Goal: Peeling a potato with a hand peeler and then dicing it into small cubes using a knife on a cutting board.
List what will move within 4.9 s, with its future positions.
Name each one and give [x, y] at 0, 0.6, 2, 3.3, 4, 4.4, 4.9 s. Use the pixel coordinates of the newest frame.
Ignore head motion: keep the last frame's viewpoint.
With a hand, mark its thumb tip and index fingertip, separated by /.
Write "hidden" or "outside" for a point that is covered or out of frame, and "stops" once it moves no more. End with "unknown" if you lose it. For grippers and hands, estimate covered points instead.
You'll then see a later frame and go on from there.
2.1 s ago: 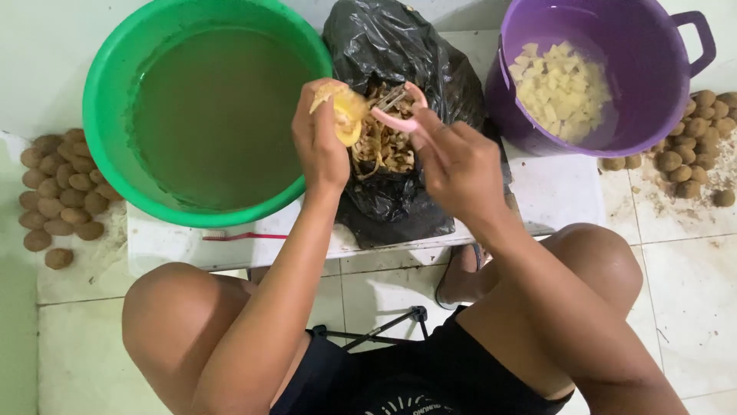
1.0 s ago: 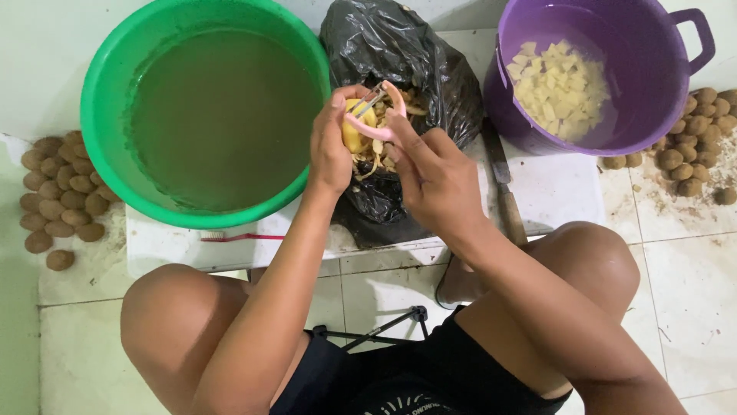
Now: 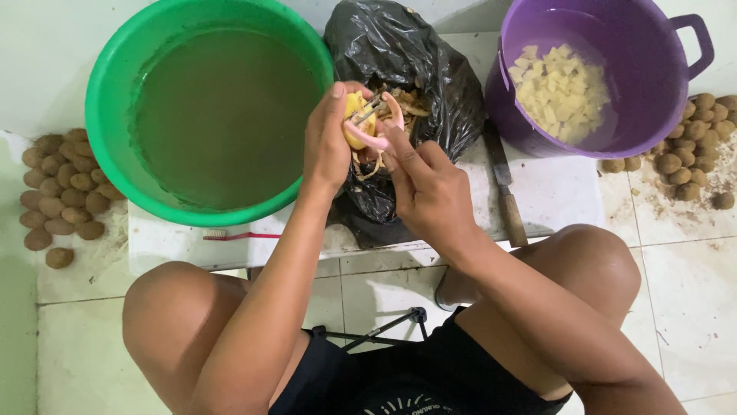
peeled yellow potato: [358, 120] [342, 115] [353, 121] [359, 123] [354, 123] [352, 122] [306, 102]
pink hand peeler: [380, 129] [369, 136] [378, 128] [419, 115] [420, 101] [376, 127] [378, 151]
left hand: [337, 86]/[368, 95] [315, 92]/[339, 96] [320, 94]/[358, 99] [346, 93]/[362, 100] [332, 94]/[364, 100] [326, 94]/[358, 101] [275, 82]/[304, 82]
right hand: [394, 159]/[386, 125] [387, 165]/[380, 131] [397, 158]/[387, 126] [432, 136]/[427, 111] [434, 129]/[423, 103] [397, 157]/[384, 130] [392, 175]/[385, 146]

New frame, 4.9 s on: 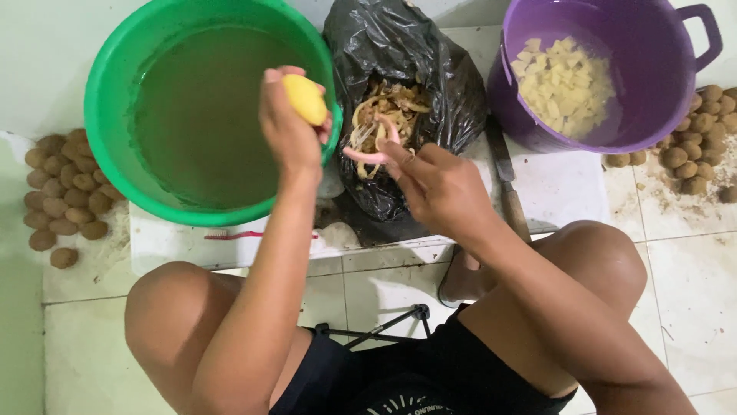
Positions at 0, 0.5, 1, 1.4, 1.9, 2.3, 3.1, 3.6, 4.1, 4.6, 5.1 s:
peeled yellow potato: [304, 99] [331, 108] [347, 116] [344, 115] [312, 103] [330, 100] [316, 112] [340, 117] [309, 117] [328, 105] [353, 112]
pink hand peeler: [378, 148] [419, 113] [384, 116] [369, 123] [356, 143] [418, 120] [350, 143] [366, 126] [349, 146] [414, 107] [429, 103]
left hand: [272, 79]/[302, 79] [302, 84]/[329, 81] [330, 82]/[361, 94] [316, 96]/[341, 95] [287, 101]/[296, 83] [305, 86]/[320, 61] [282, 104]/[311, 96] [311, 94]/[342, 91] [267, 104]/[311, 100] [320, 88]/[319, 76] [350, 102]/[353, 79]
right hand: [392, 172]/[384, 143] [429, 134]/[425, 88] [396, 149]/[395, 112] [379, 158]/[379, 119] [369, 172]/[368, 129] [432, 143]/[421, 100] [366, 173]/[363, 126] [380, 162]/[379, 121] [367, 182]/[363, 144] [420, 134]/[431, 93] [432, 130]/[443, 83]

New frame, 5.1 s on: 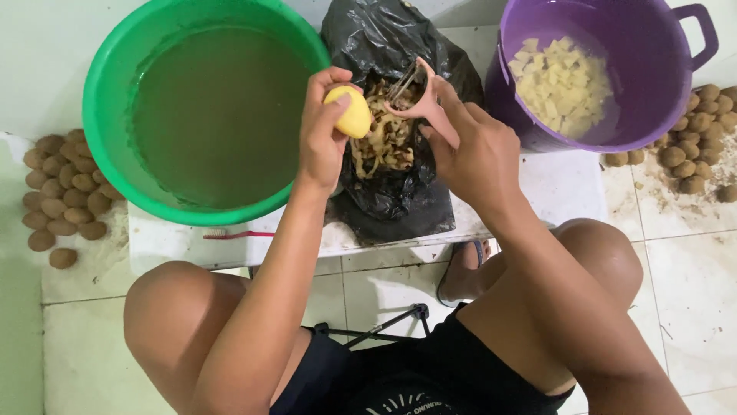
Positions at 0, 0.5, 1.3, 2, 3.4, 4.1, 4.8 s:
peeled yellow potato: [349, 112] [323, 110] [334, 100] [346, 99] [559, 82] [544, 41] [544, 41]
pink hand peeler: [425, 103] [402, 110] [417, 117] [339, 189] [358, 218] stops
left hand: [345, 102]/[349, 79] [294, 92]/[319, 92] [321, 91]/[332, 73] [310, 73]/[358, 110] [362, 195]/[353, 186] [372, 171]/[362, 157] [383, 173]/[387, 124]
right hand: [428, 129]/[439, 82] [401, 141]/[423, 90] [430, 137]/[427, 96] [352, 209]/[342, 169] [561, 69]/[575, 67] [413, 217]/[402, 194] [442, 94]/[479, 33]

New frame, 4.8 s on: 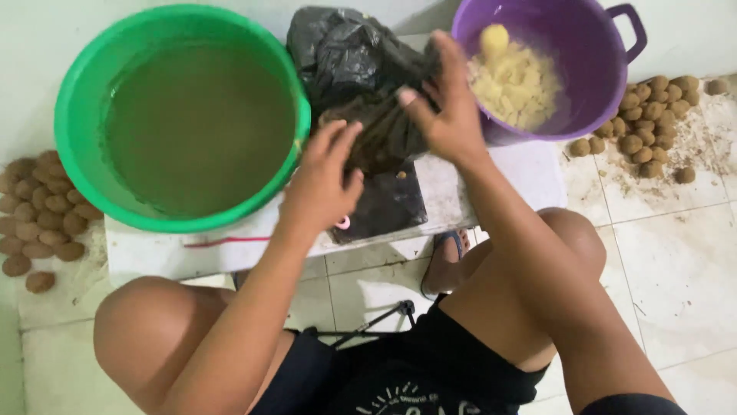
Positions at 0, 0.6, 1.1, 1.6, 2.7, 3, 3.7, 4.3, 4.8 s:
peeled yellow potato: [494, 39] [494, 39] [494, 39] [494, 39] [494, 39] [494, 39] hidden hidden [507, 75]
pink hand peeler: [343, 221] [343, 221] [343, 221] [333, 213] [466, 157] [447, 164] stops
black plastic bag of peels: [363, 86] [365, 67] [365, 72] stops
left hand: [357, 171]/[357, 125] [359, 127]/[355, 82] [356, 175]/[352, 146] [325, 225]/[335, 208] [432, 173]/[450, 153] [406, 205]/[414, 199] [339, 214]/[342, 188] [353, 209]/[356, 183] [351, 203]/[353, 177]
right hand: [405, 94]/[432, 37] [357, 66]/[367, 61] unknown

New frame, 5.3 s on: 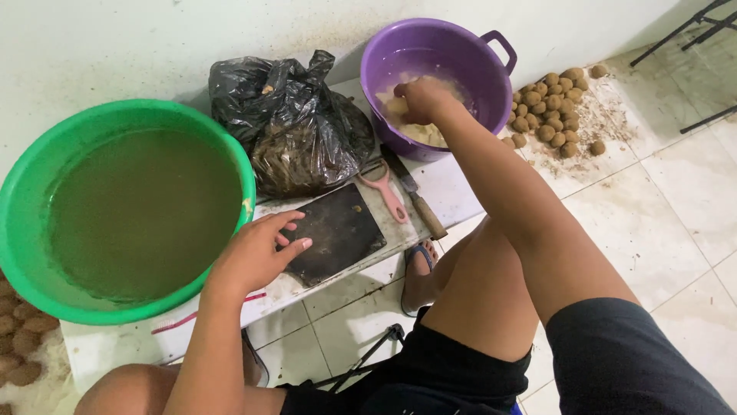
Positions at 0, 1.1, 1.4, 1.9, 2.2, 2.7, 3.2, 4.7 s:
peeled yellow potato: [398, 105] [432, 79] [427, 79] [416, 90] [364, 152] [325, 223] [322, 230] [326, 233]
knife with wooden handle: [412, 191] [412, 191] [412, 191] [412, 191] [412, 191] [412, 191] [404, 183] [336, 257]
left hand: [306, 241]/[303, 217] [310, 240]/[307, 216] [310, 240]/[307, 216] [312, 240]/[309, 215] [315, 235]/[298, 201] [324, 241]/[312, 212] [327, 242]/[314, 211] [326, 244]/[318, 223]
right hand: [398, 116]/[393, 96] [414, 91]/[422, 57] [425, 95]/[421, 61] [399, 98]/[417, 71] [347, 161]/[366, 135] [323, 220]/[331, 204] [422, 213]/[427, 193] [358, 280]/[369, 261]

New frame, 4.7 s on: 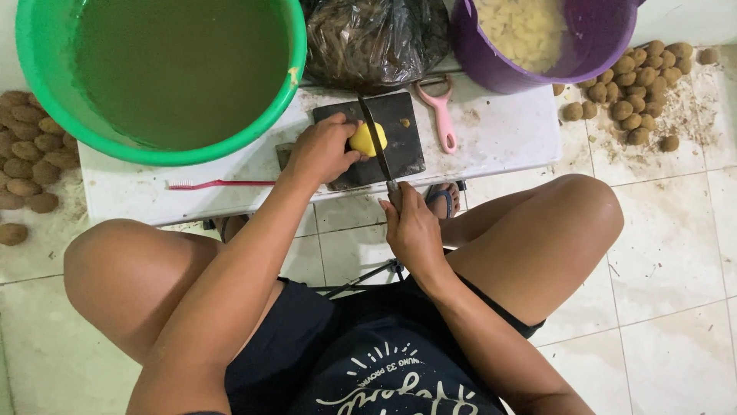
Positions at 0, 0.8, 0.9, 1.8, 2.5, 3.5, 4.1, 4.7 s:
peeled yellow potato: [367, 138] [371, 137] [370, 136] [371, 140] [370, 137] [355, 142] stops
knife with wooden handle: [381, 158] [386, 161] [384, 161] [381, 163] [380, 153] [384, 156] [370, 163] [368, 166]
left hand: [360, 155]/[356, 130] [345, 138]/[372, 103] [347, 135]/[373, 100] [344, 144]/[366, 109] [368, 159]/[353, 127] [351, 156]/[359, 125] [327, 141]/[344, 101] [335, 143]/[351, 112]

